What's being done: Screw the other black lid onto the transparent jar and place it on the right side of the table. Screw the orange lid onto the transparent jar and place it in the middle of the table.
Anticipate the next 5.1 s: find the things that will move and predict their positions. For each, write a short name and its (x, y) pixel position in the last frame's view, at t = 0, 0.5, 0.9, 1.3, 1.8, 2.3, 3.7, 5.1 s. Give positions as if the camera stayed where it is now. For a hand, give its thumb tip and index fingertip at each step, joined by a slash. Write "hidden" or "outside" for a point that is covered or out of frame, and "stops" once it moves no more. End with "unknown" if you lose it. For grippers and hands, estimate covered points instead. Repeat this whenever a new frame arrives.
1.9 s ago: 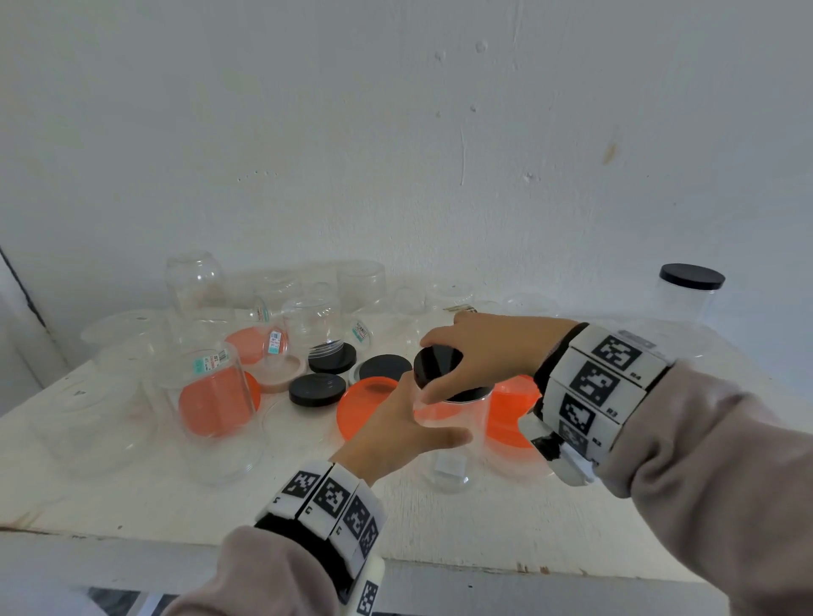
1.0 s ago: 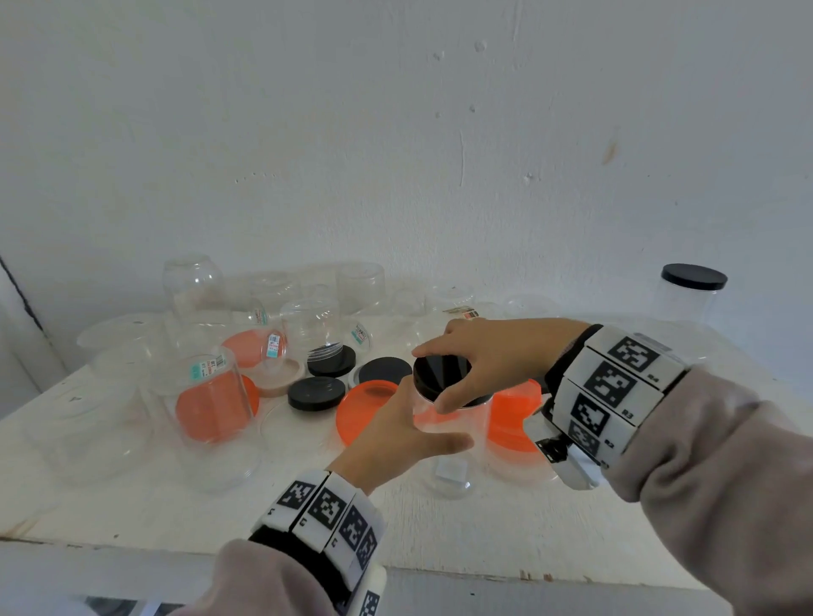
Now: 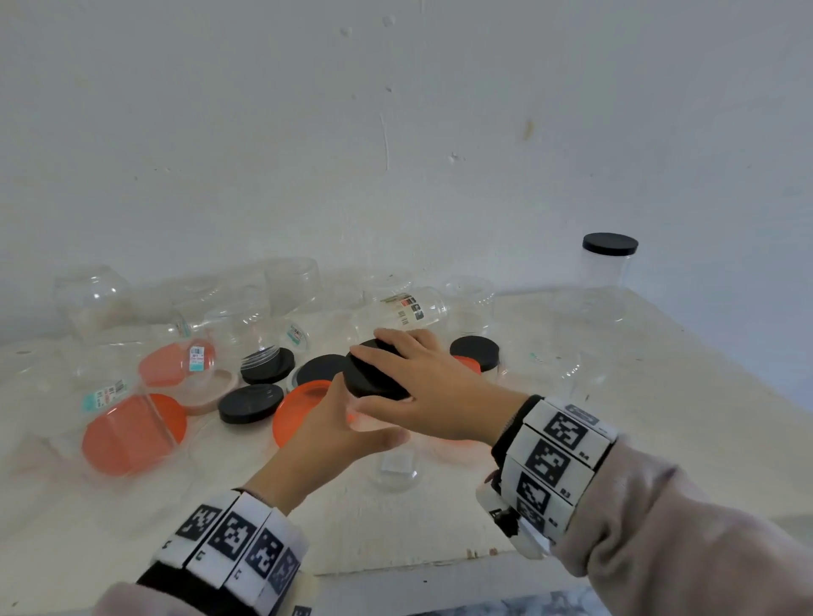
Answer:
tall clear jar: (391, 442) (400, 371) (497, 248) (541, 282) (534, 293) stops
black lid: (380, 371) (403, 294) (497, 194) (551, 237) (542, 251) stops
short wide clear jar: hidden (536, 388) (536, 388) (536, 388) (536, 388) (536, 388) (455, 379) (384, 459)
orange lid: (465, 365) (465, 365) (465, 365) (465, 365) (465, 365) (465, 365) (384, 337) (384, 414)
left hand: (409, 430)/(382, 368) (411, 363)/(416, 300) (516, 236)/(485, 208) (557, 273)/(527, 248) (546, 285)/(513, 261) (510, 314)/(511, 301) (407, 310)/(399, 310) (411, 449)/(383, 361)
right hand: (357, 397)/(348, 343) (493, 369)/(493, 316) (506, 384)/(504, 326) (517, 395)/(508, 331) (519, 396)/(507, 330) (547, 414)/(504, 333) (454, 399)/(481, 345) (394, 485)/(388, 403)

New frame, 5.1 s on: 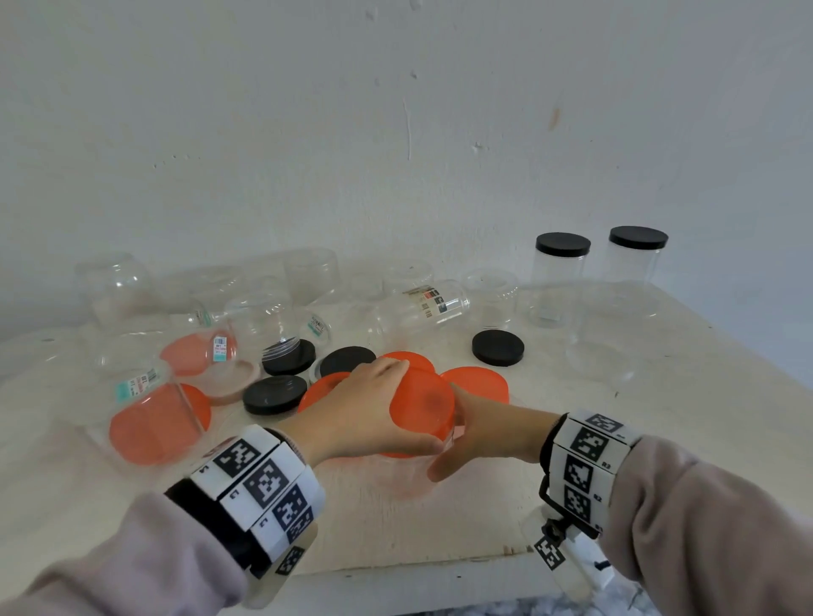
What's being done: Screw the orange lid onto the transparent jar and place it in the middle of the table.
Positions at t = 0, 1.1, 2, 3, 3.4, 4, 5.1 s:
short wide clear jar: (413, 455) (425, 439) stops
left hand: (446, 445)/(411, 355) (423, 456)/(408, 380) (427, 454)/(398, 378) (428, 454)/(397, 377) (427, 452)/(399, 376) (427, 456)/(401, 380) (426, 454)/(389, 375)
right hand: (427, 481)/(415, 397) (424, 440)/(382, 362) (382, 417)/(402, 363) (380, 420)/(393, 360) (389, 423)/(386, 365) (388, 422)/(398, 361) (382, 427)/(393, 360)

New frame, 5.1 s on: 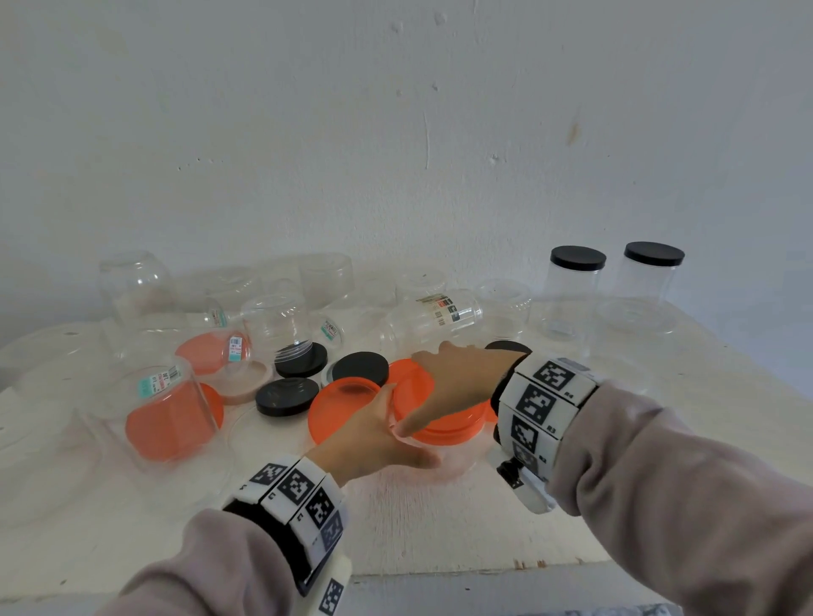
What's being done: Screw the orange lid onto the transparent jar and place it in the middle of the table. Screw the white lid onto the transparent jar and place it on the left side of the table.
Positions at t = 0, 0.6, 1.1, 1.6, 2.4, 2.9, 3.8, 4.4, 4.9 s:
short wide clear jar: (438, 451) (436, 451) (435, 452) (434, 455) (433, 448) (456, 368) (457, 336) (456, 329) (456, 329)
orange lid: (438, 409) (439, 407) (436, 407) (434, 406) (435, 390) (467, 311) (457, 304) (449, 302) (449, 302)
clear jar with barcode label: (433, 316) (433, 316) (433, 316) (433, 316) (433, 316) (438, 308) (360, 281) (324, 259) (292, 301)
left hand: (438, 462)/(401, 381) (440, 463)/(413, 384) (439, 465)/(418, 389) (441, 465)/(418, 384) (389, 368)/(407, 343) (430, 347)/(410, 294) (363, 271)/(355, 300) (324, 263)/(328, 275) (274, 292)/(307, 306)
right hand: (396, 433)/(406, 367) (420, 443)/(403, 366) (403, 431)/(413, 370) (399, 428)/(419, 373) (397, 439)/(415, 365) (444, 355)/(450, 292) (434, 324)/(452, 286) (398, 346)/(392, 311) (378, 388)/(348, 357)

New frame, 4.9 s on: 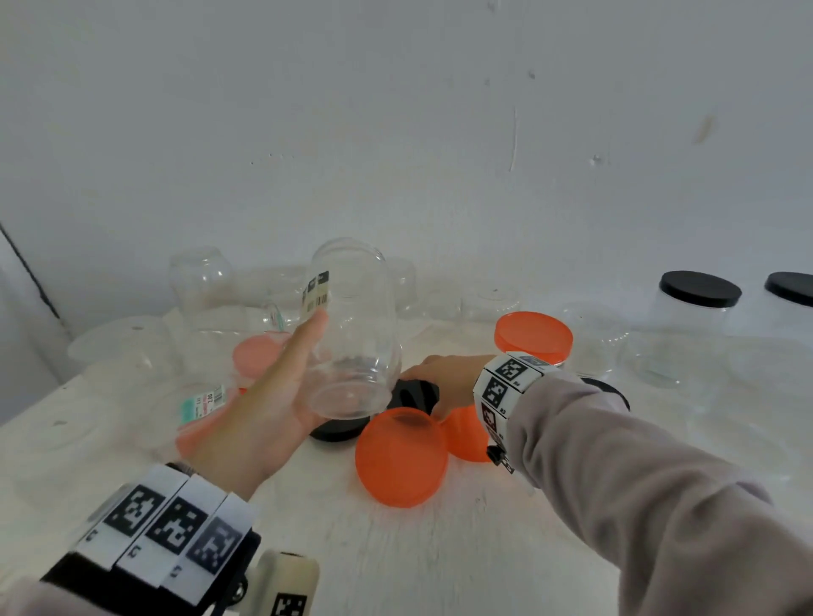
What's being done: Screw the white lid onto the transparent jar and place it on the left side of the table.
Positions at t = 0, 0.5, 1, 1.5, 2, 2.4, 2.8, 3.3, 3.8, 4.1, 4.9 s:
clear jar with barcode label: (349, 330) (351, 329) (363, 325) (368, 335) (423, 384) (503, 423) (518, 449) (522, 461) stops
black lid: (414, 396) (430, 383) hidden hidden hidden (449, 384) stops
white lid: (397, 390) (397, 390) (400, 382) (403, 375) (489, 356) (572, 311) (568, 337) (546, 408) (541, 414) (539, 417) (555, 432)
left hand: (330, 315)/(365, 334) (340, 313)/(360, 320) (373, 314)/(373, 327) (389, 338)/(383, 336) (453, 418)/(432, 369) (523, 501)/(507, 400) (521, 521)/(517, 403) (556, 477)/(554, 387) (553, 476)/(551, 398) (554, 481)/(541, 389) (556, 480)/(549, 386)
right hand: (436, 423)/(404, 379) (445, 411)/(433, 364) (417, 425)/(397, 380) (409, 416)/(398, 358) (480, 393)/(468, 315) (541, 347)/(564, 284) (529, 363)/(527, 283) (501, 409)/(468, 334) (511, 419)/(469, 337) (516, 426)/(465, 344) (491, 429)/(469, 358)

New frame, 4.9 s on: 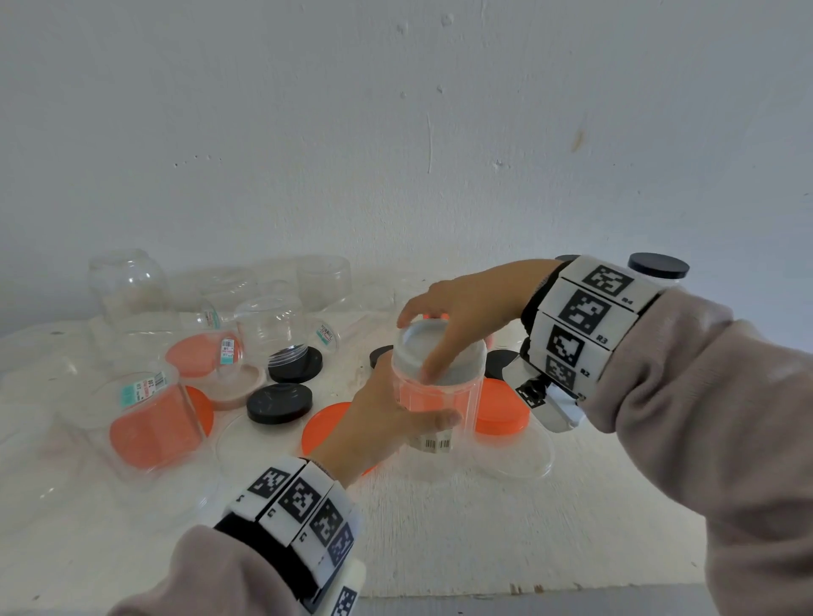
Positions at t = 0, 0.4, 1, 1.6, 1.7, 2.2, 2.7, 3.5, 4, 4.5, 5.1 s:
clear jar with barcode label: (437, 405) (436, 406) (433, 406) (435, 406) (436, 404) (434, 406) (432, 404) (431, 407) (410, 422) outside outside
white lid: (438, 349) (437, 350) (436, 351) (437, 351) (437, 349) (435, 351) (433, 349) (432, 350) (421, 359) outside outside
left hand: (465, 416)/(456, 342) (464, 414)/(449, 345) (464, 415)/(448, 343) (465, 419)/(445, 346) (466, 417)/(448, 345) (461, 415)/(431, 346) (459, 416)/(426, 346) (462, 416)/(425, 345) (454, 424)/(436, 351) (97, 359)/(175, 291) outside
right hand: (411, 379)/(394, 329) (418, 379)/(390, 329) (400, 375)/(413, 333) (399, 373)/(400, 322) (416, 388)/(390, 325) (409, 378)/(392, 316) (404, 369)/(406, 312) (406, 371)/(408, 316) (429, 378)/(422, 320) (344, 337)/(321, 344) (61, 469)/(46, 376)

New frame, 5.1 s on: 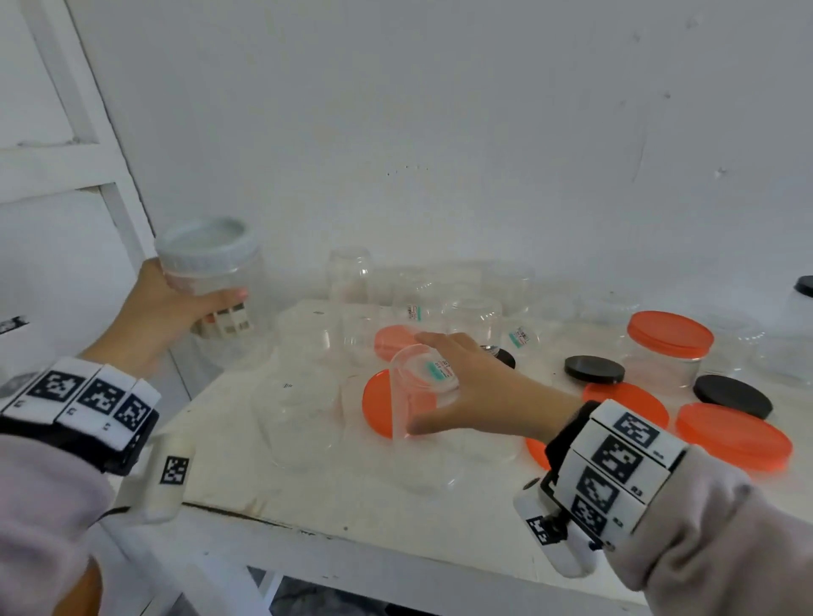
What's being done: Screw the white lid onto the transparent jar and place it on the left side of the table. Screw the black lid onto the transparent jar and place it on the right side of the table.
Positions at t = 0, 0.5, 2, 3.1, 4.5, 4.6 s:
clear jar with barcode label: (222, 305) (222, 352) (248, 347) hidden hidden hidden
white lid: (205, 243) (215, 310) (246, 305) hidden hidden hidden
clear jar with teal sticker: (426, 417) (460, 412) (613, 361) (657, 414) (661, 439) (660, 440)
black lid: (484, 398) (484, 398) (484, 398) (611, 335) (684, 373) (685, 374)
left hand: (243, 294)/(232, 256) (252, 349)/(237, 323) (496, 374)/(477, 345) (681, 336)/(599, 297) (733, 434)/(682, 350) (734, 435)/(680, 351)
right hand: (405, 426)/(403, 347) (438, 420)/(436, 332) (665, 374)/(636, 376) (700, 448)/(678, 360) (695, 395)/(664, 353) (697, 397)/(657, 347)

